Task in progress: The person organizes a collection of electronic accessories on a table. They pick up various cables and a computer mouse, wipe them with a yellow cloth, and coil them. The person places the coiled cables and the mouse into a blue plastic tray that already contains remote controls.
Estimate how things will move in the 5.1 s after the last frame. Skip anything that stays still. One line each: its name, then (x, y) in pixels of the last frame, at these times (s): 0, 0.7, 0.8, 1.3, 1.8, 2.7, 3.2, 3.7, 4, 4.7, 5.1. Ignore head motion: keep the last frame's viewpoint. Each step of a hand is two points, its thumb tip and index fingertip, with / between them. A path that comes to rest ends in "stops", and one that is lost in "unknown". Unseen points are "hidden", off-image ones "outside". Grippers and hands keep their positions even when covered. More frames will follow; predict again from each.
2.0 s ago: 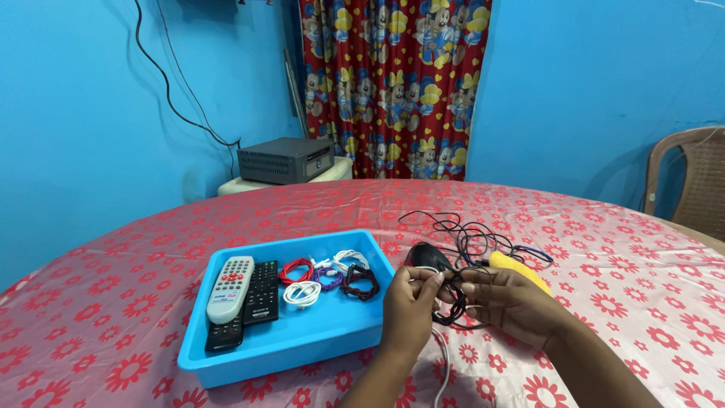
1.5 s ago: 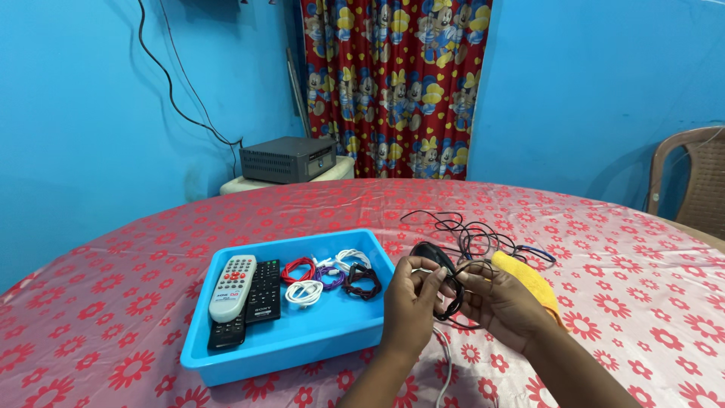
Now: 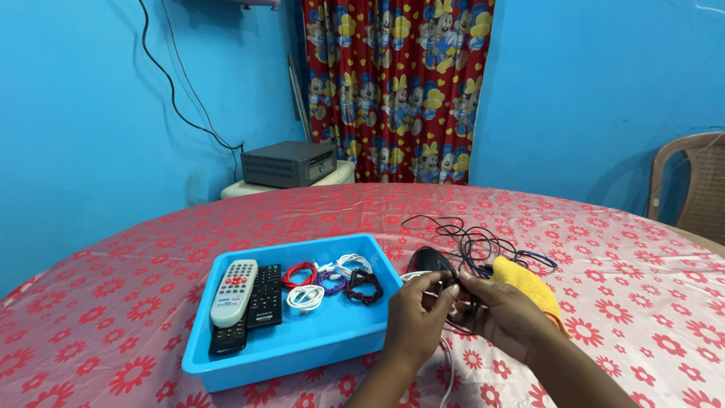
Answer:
coiled black cable: (459, 299) (439, 287) (442, 282) (451, 269) (446, 271) (440, 295) (436, 293) (431, 293) (432, 289) (429, 294) (431, 301)
left hand: (454, 289)/(452, 280) (422, 265)/(430, 267) (409, 262)/(420, 262) (433, 271)/(422, 263) (402, 267)/(408, 267) (436, 286)/(440, 281) (425, 273)/(429, 262) (416, 266)/(413, 266) (398, 261)/(396, 265) (383, 254)/(428, 274) (405, 264)/(437, 270)
right hand: (470, 273)/(454, 282) (463, 288)/(454, 284) (467, 283)/(460, 279) (473, 273)/(466, 268) (466, 276)/(458, 269) (462, 292)/(454, 286) (460, 290)/(451, 285) (459, 293)/(452, 286) (461, 291)/(455, 283) (452, 302)/(444, 288) (468, 277)/(462, 272)

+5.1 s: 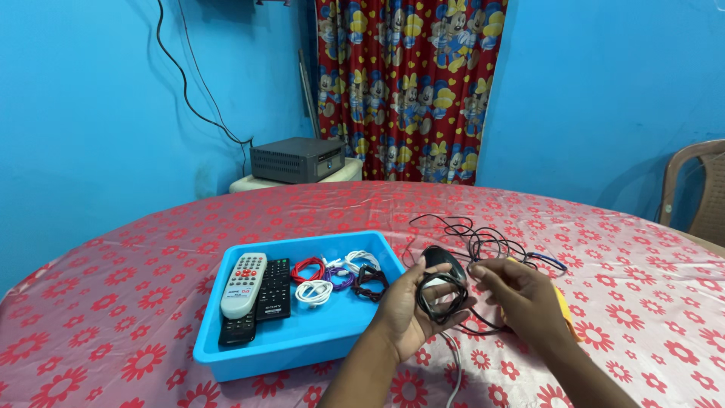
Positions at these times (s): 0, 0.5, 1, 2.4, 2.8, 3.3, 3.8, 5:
coiled black cable: (442, 297) (462, 324) (463, 315) (463, 301) (462, 301) (473, 291) (487, 292) (420, 286)
left hand: (417, 259)/(449, 266) (458, 280)/(478, 297) (447, 274)/(472, 295) (450, 284)/(446, 281) (455, 280)/(453, 276) (473, 283)/(469, 269) (479, 288)/(481, 272) (380, 246)/(407, 251)
right hand: (480, 274)/(474, 269) (480, 278)/(468, 291) (483, 280)/(480, 283) (480, 283)/(464, 279) (488, 283)/(481, 278) (499, 267)/(495, 258) (507, 263)/(507, 258) (448, 279)/(443, 256)

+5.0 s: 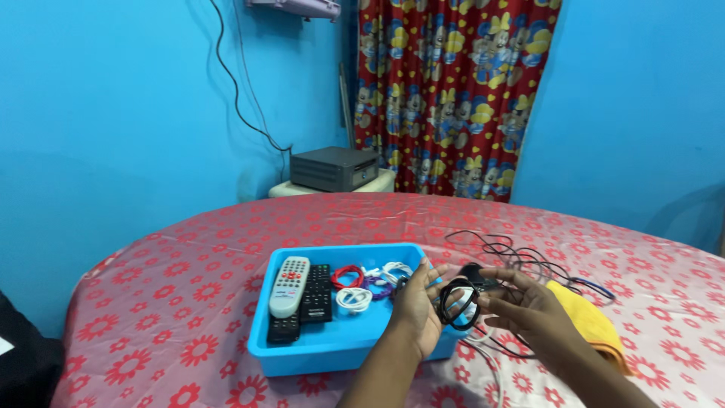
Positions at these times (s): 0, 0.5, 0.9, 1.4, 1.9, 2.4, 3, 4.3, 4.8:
coiled black cable: (458, 304) (400, 289) (385, 297) (381, 302) stops
long thin black cable: (512, 254) (512, 254) (512, 254) (512, 254) (512, 254) (512, 254) (512, 254) (527, 266) (553, 250)
yellow cloth: (587, 322) (587, 322) (587, 322) (587, 322) (587, 322) (587, 322) (587, 322) (613, 302) (633, 295)
left hand: (422, 261)/(447, 269) (348, 257)/(359, 262) (342, 258)/(353, 262) (344, 259)/(355, 264) (333, 259)/(345, 273) (332, 253)/(338, 268) (388, 271)/(380, 263) (526, 280)/(527, 279) (539, 255)/(545, 250)
right hand: (489, 300)/(484, 276) (401, 291)/(381, 267) (413, 291)/(396, 274) (406, 303)/(390, 288) (389, 301)/(382, 278) (397, 278)/(391, 272) (531, 299)/(532, 291) (610, 319)/(618, 317) (598, 294)/(600, 278)

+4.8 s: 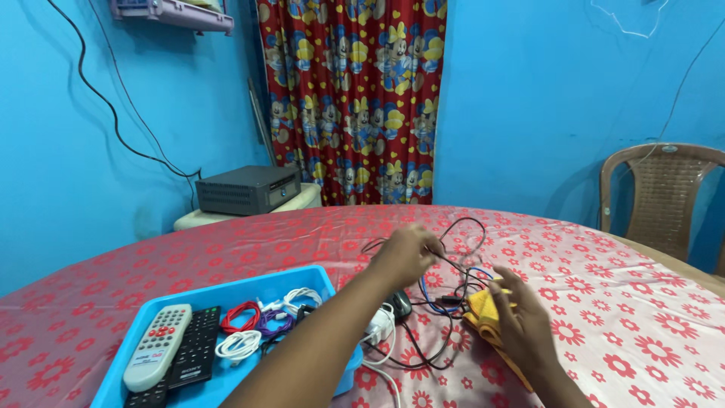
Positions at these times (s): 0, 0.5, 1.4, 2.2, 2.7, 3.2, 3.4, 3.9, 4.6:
long thin black cable: (451, 249) (455, 280) (471, 262) (477, 261) (467, 283) (494, 277) (492, 274) (466, 277) (496, 276)
yellow cloth: (487, 315) (489, 344) stops
white charger with cable: (379, 325) (379, 325) (401, 336) (415, 352) stops
left hand: (436, 258)/(441, 253) (414, 369)/(406, 353) (439, 281)/(443, 290) (423, 269)/(423, 274) (456, 265)/(453, 276) (450, 300)/(450, 308) (436, 300)/(436, 313) (464, 318)/(468, 308) (418, 298)/(420, 312)
right hand: (495, 290)/(496, 272) (492, 319)/(488, 301) (533, 272)/(533, 276) (555, 269)/(550, 259) (493, 280)/(489, 264) (586, 259)/(587, 262) (593, 261)/(592, 262) (461, 315)/(445, 274) (559, 262)/(546, 258)

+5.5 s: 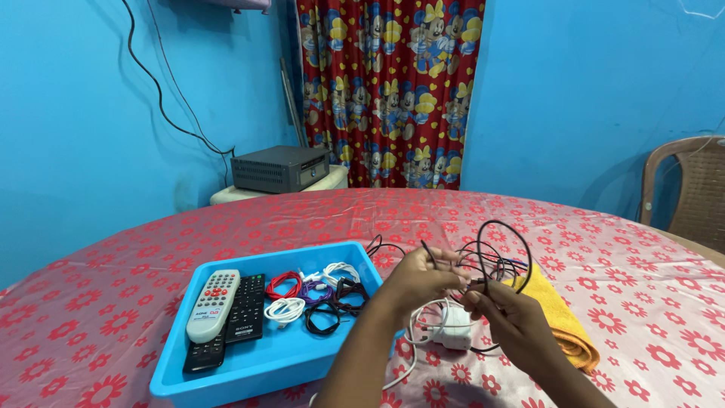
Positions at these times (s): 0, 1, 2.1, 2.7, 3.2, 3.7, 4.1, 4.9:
long thin black cable: (493, 258) (442, 262) (525, 329) (443, 254) (431, 259) (429, 263) (406, 257) (445, 260)
yellow cloth: (554, 315) (554, 315) (554, 315) (554, 315) (525, 305) (562, 284) (476, 279) (444, 315)
left hand: (462, 270)/(459, 261) (436, 233)/(442, 248) outside (442, 265)/(456, 274) (435, 277)/(424, 280) (455, 303)/(452, 286) (428, 239)/(457, 250) (443, 268)/(481, 285)
right hand: (476, 297)/(466, 298) (471, 313)/(467, 292) (509, 284)/(507, 267) (517, 277)/(515, 259) (525, 314)/(543, 294) (558, 288)/(594, 259) (489, 309)/(513, 257) (450, 335)/(460, 297)

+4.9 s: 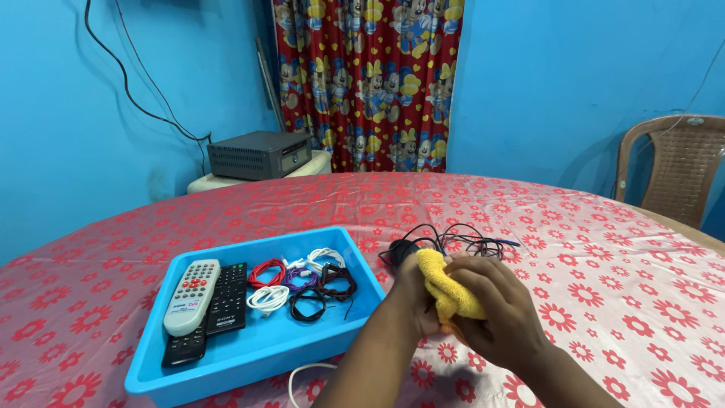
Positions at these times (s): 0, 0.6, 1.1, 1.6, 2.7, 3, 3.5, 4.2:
long thin black cable: (436, 238) (443, 242) (439, 238) (462, 258) (473, 242) (471, 242) (460, 244) (473, 244)
yellow cloth: (449, 290) (437, 290) (478, 290) hidden (545, 288) (539, 286) (552, 263) (553, 255)
left hand: (433, 247)/(471, 262) (394, 245)/(450, 249) (442, 256)/(461, 264) (470, 276)/(470, 247) (490, 251)/(485, 236) (485, 241)/(483, 237) (414, 194)/(426, 202) (462, 240)/(449, 237)
right hand: (443, 313)/(453, 274) (426, 326)/(413, 284) (448, 295)/(452, 267) (498, 261)/(504, 247) (480, 270)/(483, 242) (479, 264)/(486, 239) (497, 262)/(503, 241) (509, 250)/(514, 235)

